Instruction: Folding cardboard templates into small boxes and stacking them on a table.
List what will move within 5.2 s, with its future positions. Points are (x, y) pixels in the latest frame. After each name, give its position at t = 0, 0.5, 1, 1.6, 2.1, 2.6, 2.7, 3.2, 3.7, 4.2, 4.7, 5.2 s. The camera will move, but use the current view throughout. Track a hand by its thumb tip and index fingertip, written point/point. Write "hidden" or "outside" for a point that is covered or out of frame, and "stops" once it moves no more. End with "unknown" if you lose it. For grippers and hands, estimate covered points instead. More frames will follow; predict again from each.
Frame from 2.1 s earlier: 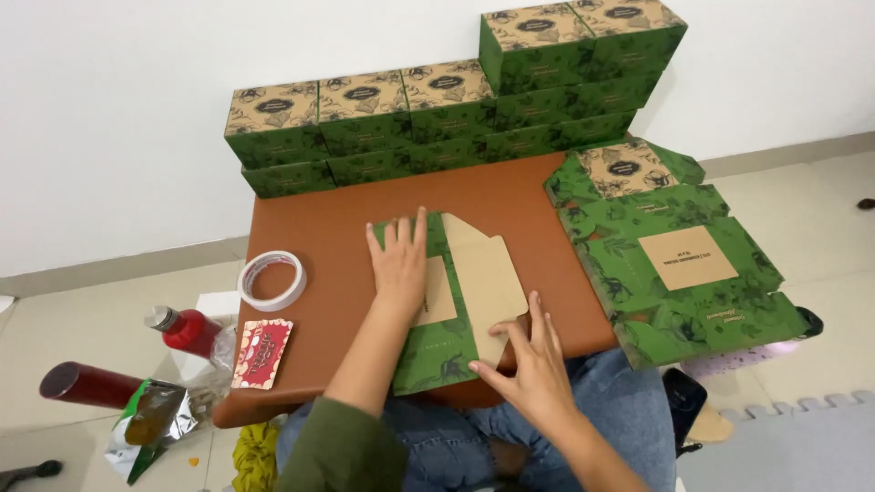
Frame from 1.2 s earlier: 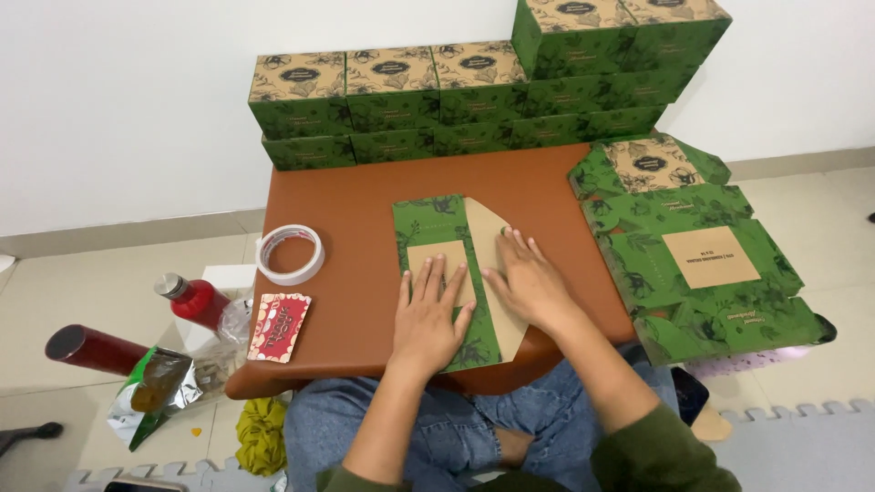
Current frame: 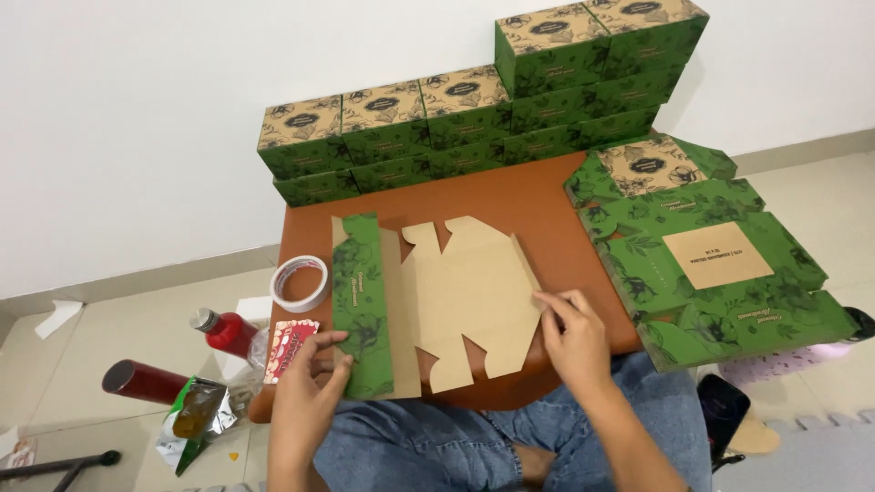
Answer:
green and brown cardboard box template: (437, 303) (451, 310) (459, 308) (467, 309) (458, 310) (470, 308) (469, 309) (460, 304) (452, 257) (446, 234) (465, 251) (465, 251)
left hand: (347, 364)/(345, 339) (409, 372)/(410, 342) (448, 321)/(432, 287) (450, 320)/(438, 288) (450, 321)/(435, 288) (450, 319)/(439, 288) (449, 319)/(438, 287) (429, 309)/(411, 279) (499, 355)/(477, 320) (447, 300)/(444, 264) (452, 364)/(461, 344) (500, 342)/(485, 309)
right hand: (548, 314)/(539, 297) (483, 309)/(473, 286) (471, 359)/(456, 323) (458, 244)/(469, 215) (495, 365)/(495, 317) (457, 237)/(473, 207) (455, 246)/(471, 212) (510, 347)/(506, 332) (511, 191)/(512, 187) (526, 277)/(503, 249) (553, 333)/(540, 333) (530, 366)/(519, 342)

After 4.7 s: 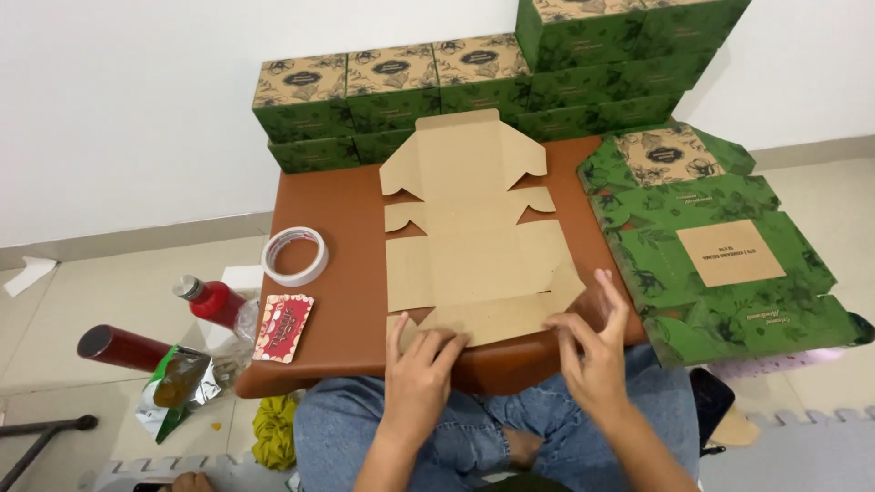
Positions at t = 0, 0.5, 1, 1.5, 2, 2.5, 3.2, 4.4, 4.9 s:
left hand: (451, 354)/(462, 333) (503, 334)/(489, 298) (503, 328)/(491, 290) (506, 318)/(486, 275) (510, 319)/(499, 286) (509, 318)/(497, 288) (512, 319)/(498, 289) (511, 318)/(497, 287) (499, 317)/(478, 285)
right hand: (559, 328)/(545, 327) (532, 360)/(523, 335) (533, 369)/(525, 338) (527, 327)/(549, 292) (535, 313)/(520, 280) (526, 284)/(509, 259) (507, 242)/(520, 223) (489, 229)/(488, 203) (522, 329)/(516, 292)

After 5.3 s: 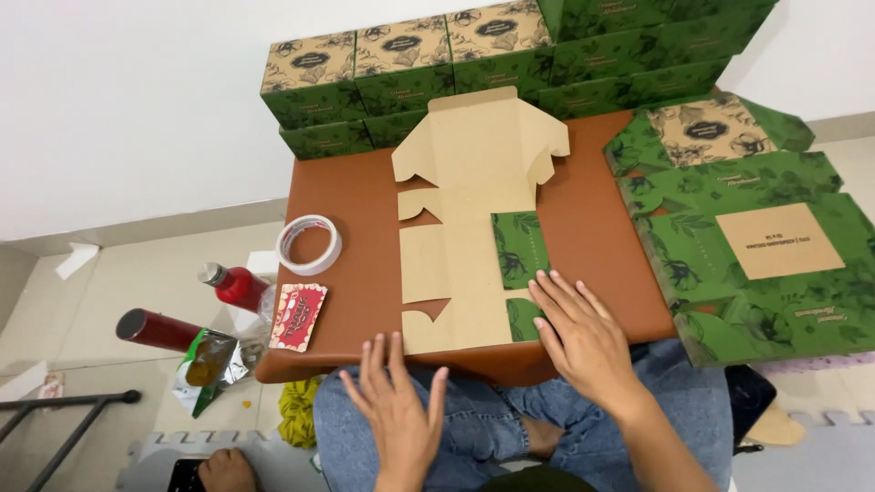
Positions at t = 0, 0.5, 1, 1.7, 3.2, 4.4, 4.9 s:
green and brown cardboard box template: (477, 221) (484, 227) (480, 225) (480, 230) (498, 255) stops
left hand: (444, 373)/(392, 337) (521, 395)/(484, 340) (507, 343)/(478, 297) (490, 357)/(488, 327) (497, 363)/(481, 319) (484, 288)/(453, 254) (489, 271)/(452, 231)
right hand: (539, 321)/(535, 280) (536, 321)/(533, 281) (534, 322)/(533, 283) (515, 366)/(511, 312) (498, 369)/(498, 309) stops

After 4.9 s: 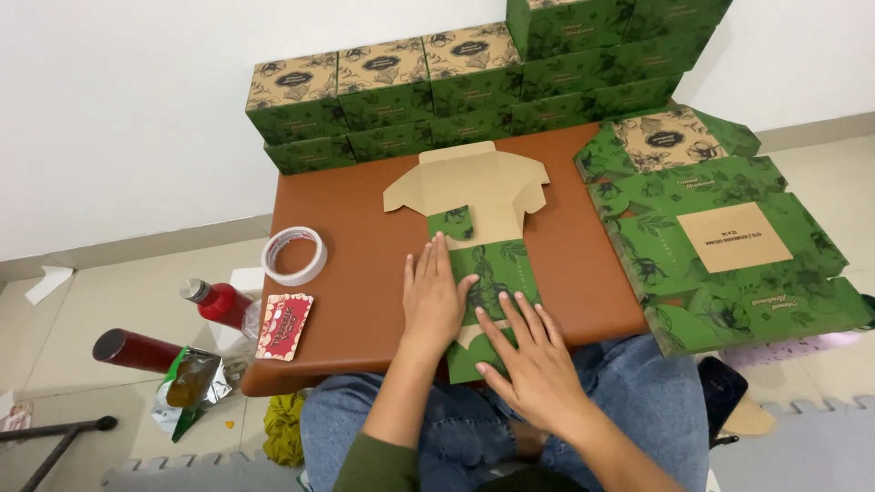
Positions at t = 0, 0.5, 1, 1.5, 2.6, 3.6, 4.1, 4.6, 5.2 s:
green and brown cardboard box template: (479, 254) (478, 259) (478, 275) (480, 273) (493, 278) (496, 278) (488, 266) (473, 252) (467, 273)
left hand: (472, 275)/(436, 238) (450, 235)/(440, 217) (443, 246)/(417, 214) (441, 245)/(431, 213) (444, 207)/(431, 196) (445, 201)/(449, 189) (409, 213)/(403, 207) (384, 273)/(368, 280) (511, 327)/(504, 285)
right hand: (481, 364)/(483, 308) (482, 368)/(483, 312) (494, 393)/(488, 335) (494, 392)/(488, 334) (568, 246)/(549, 236) (487, 181)/(488, 168) (570, 240)/(550, 213) (600, 345)/(621, 299) (624, 321)/(623, 308)

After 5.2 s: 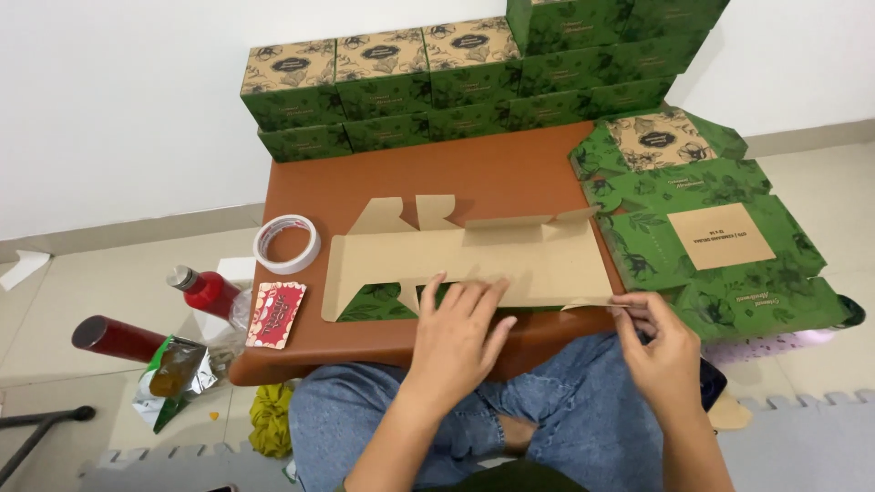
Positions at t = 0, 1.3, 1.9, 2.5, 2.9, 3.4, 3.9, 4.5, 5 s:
green and brown cardboard box template: (465, 264) (450, 264) (460, 247) (429, 266) (431, 253) (451, 251) (463, 250) (470, 249) (466, 242)
left hand: (508, 318)/(503, 276) (525, 322)/(537, 293) (403, 306)/(403, 269) (427, 374)/(424, 365) (414, 352)/(405, 349) (408, 346)/(403, 342) (421, 330)/(424, 318) (422, 326)/(421, 316) (426, 321)/(425, 311)
right hand: (617, 316)/(617, 303) (578, 318)/(557, 288) (590, 331)/(585, 316) (480, 339)/(471, 330) (457, 316)/(464, 308) (459, 312)/(450, 303) (465, 313)/(443, 304) (533, 291)/(518, 287) (492, 295)/(480, 288)

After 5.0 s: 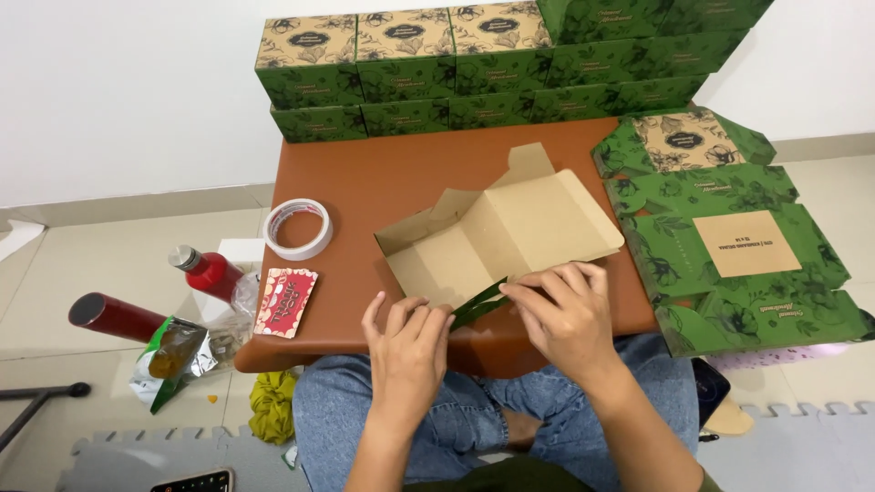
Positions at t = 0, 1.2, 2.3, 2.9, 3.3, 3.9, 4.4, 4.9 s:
green and brown cardboard box template: (492, 238) (488, 227) (479, 237) stops
left hand: (447, 319)/(446, 309) (406, 311)/(372, 270) (398, 258)/(406, 253) (442, 288)/(454, 280) (450, 289)/(467, 284) (447, 286)/(463, 286) (454, 303)/(474, 296) (480, 344)/(471, 330)
right hand: (517, 295)/(506, 287) (484, 335)/(486, 290) (504, 342)/(487, 318) (506, 336)/(488, 314) (504, 344)/(485, 317) (492, 331)/(480, 313) (484, 335)/(472, 319) (527, 346)/(513, 327)

